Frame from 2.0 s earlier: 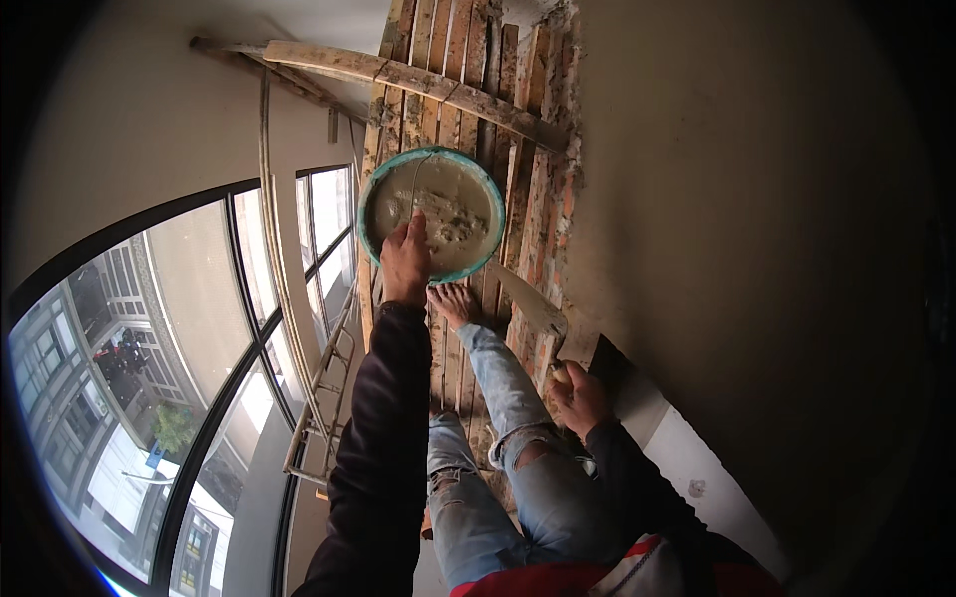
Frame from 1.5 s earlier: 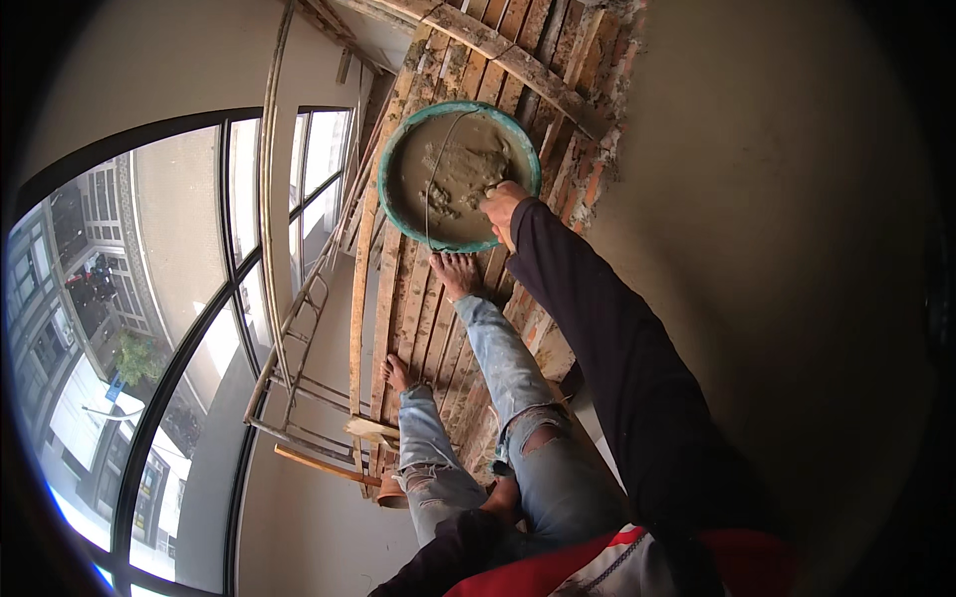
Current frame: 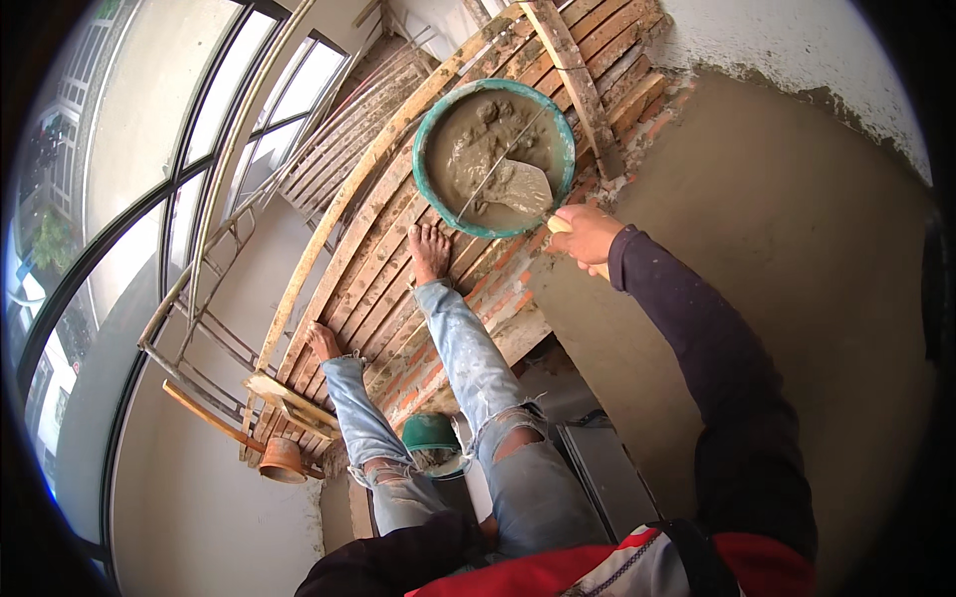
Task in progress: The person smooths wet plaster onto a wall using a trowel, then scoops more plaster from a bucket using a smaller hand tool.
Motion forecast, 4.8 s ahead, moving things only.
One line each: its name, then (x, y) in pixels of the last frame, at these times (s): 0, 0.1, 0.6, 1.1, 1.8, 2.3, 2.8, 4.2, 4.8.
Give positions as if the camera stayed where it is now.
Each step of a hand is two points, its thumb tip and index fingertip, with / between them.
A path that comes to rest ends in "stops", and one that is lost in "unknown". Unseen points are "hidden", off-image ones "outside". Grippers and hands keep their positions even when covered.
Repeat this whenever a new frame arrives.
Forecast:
wooden-handled metal trowel: (532, 197) (562, 165) (540, 143) (570, 146) (581, 165) (583, 126) (545, 171) (516, 191) (554, 177)
teal plaster bucket with wire handle: (493, 158) (493, 158) (493, 158) (493, 158) (506, 150) (509, 142) (494, 148) stops
left hand: (517, 490)/(524, 496) (518, 490)/(525, 496) (522, 492)/(527, 498) (478, 325)/(449, 315) (637, 198)/(595, 211) (526, 101)/(518, 136) (473, 395)/(434, 368) (473, 470)/(404, 444) (473, 459)/(403, 426)
right hand: (562, 234)/(565, 236) (593, 219)/(594, 209) (548, 177)/(553, 176) (586, 179)/(591, 172) (620, 255)/(618, 238) (576, 166)/(579, 168) (529, 171)/(534, 177) (534, 197)/(519, 209) (571, 225)/(568, 209)

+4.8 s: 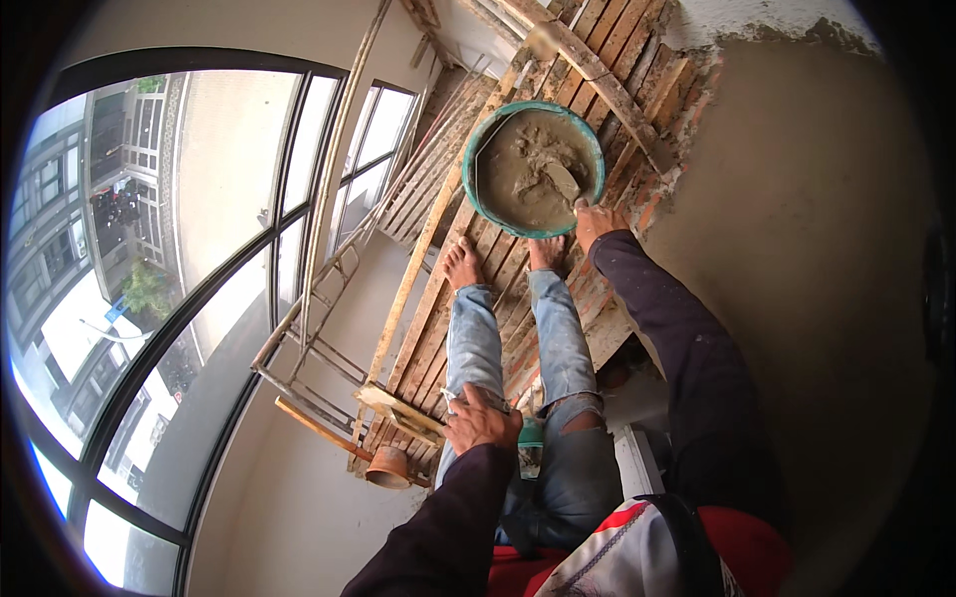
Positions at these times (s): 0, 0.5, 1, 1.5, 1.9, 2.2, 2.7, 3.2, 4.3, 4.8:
wooden-handled metal trowel: (566, 185) (557, 193) (553, 180) (543, 168) (527, 202) (535, 172) (540, 199) (527, 142) (537, 189) (529, 174)
left hand: (516, 411)/(462, 385) (515, 413)/(462, 384) (501, 415)/(449, 386) (495, 417)/(443, 391) (489, 413)/(439, 391) (490, 414)/(439, 389) (491, 409)/(440, 384) (507, 413)/(453, 386) (505, 413)/(452, 386) (506, 420)/(452, 394)
right hand: (586, 220)/(585, 208) (575, 213)/(578, 208) (561, 214)/(566, 212) (588, 201)/(588, 188) (536, 228)/(538, 226) (575, 205)/(577, 190) (556, 227)/(564, 235) (548, 169)/(557, 162) (587, 225)/(592, 204) (547, 202)/(552, 200)

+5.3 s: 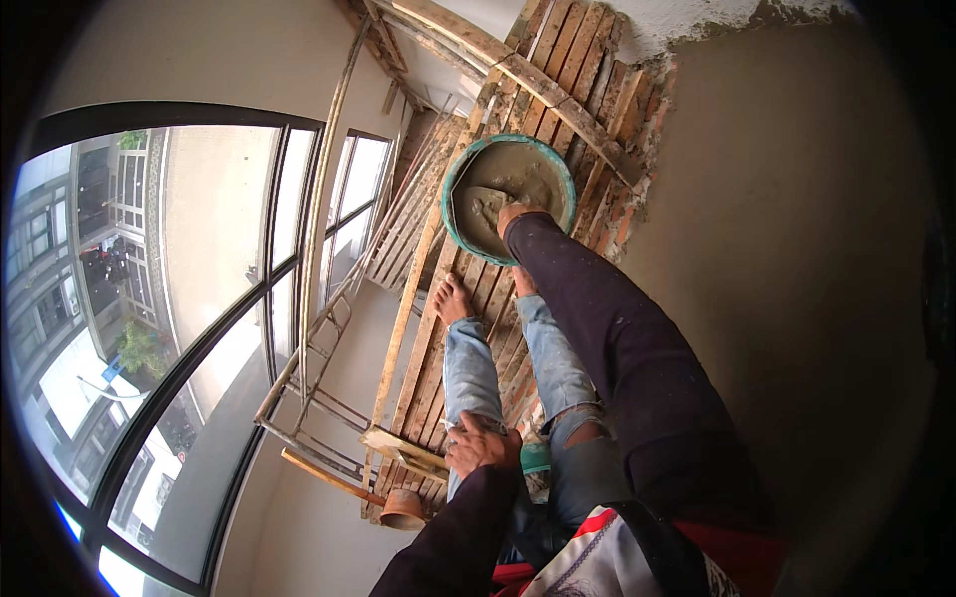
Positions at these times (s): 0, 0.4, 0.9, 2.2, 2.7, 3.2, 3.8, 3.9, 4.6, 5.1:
wooden-handled metal trowel: (490, 201) (512, 209) (547, 191) (546, 189) (545, 183) (534, 189) (528, 196) (531, 209) (536, 211) (548, 203)
left hand: (521, 430)/(466, 411) (525, 426)/(474, 404) (528, 414)/(474, 395) (514, 417)/(463, 398) (513, 422)/(462, 404) (501, 428)/(451, 407) (491, 427)/(443, 408) (494, 428)/(445, 409) (510, 422)/(458, 402) (523, 421)/(471, 401)
right hand: (523, 216)/(528, 217) (506, 213)/(509, 220) (572, 195)/(559, 199) (541, 224)/(550, 225) (556, 219)/(562, 220) (547, 224)/(556, 225) (548, 235)/(558, 226) (536, 247)/(547, 237) (565, 245)/(570, 242) (576, 230)/(576, 230)

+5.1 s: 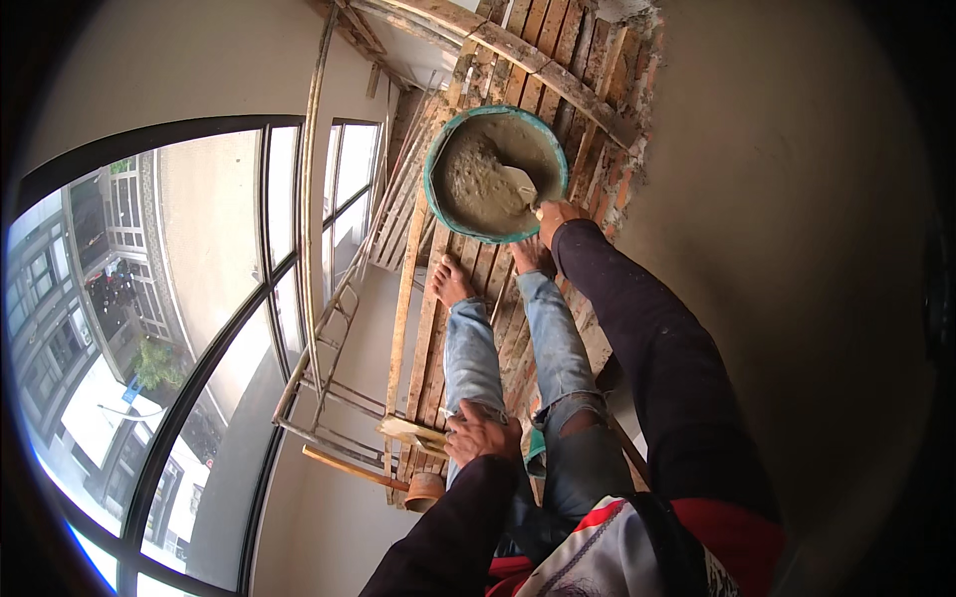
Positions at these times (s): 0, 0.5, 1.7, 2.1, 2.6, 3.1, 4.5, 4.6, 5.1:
wooden-handled metal trowel: (521, 190) (520, 197) (697, 195) (736, 175) (535, 186) (520, 171) (517, 160) (527, 161) (579, 11)
left hand: (510, 423)/(456, 405) (516, 421)/(463, 402) (521, 425)/(464, 405) (513, 430)/(457, 418) (514, 420)/(462, 402) (503, 422)/(452, 401) (533, 355)/(483, 348) (542, 355)/(490, 345) (461, 272)/(442, 263)
right hand: (553, 216)/(555, 215) (533, 239)/(534, 228) (740, 269)/(738, 283) (737, 264)/(740, 255) (544, 219)/(555, 211) (547, 218)/(555, 212) (558, 195)/(559, 183) (568, 196)/(569, 187) (671, 76)/(668, 80)

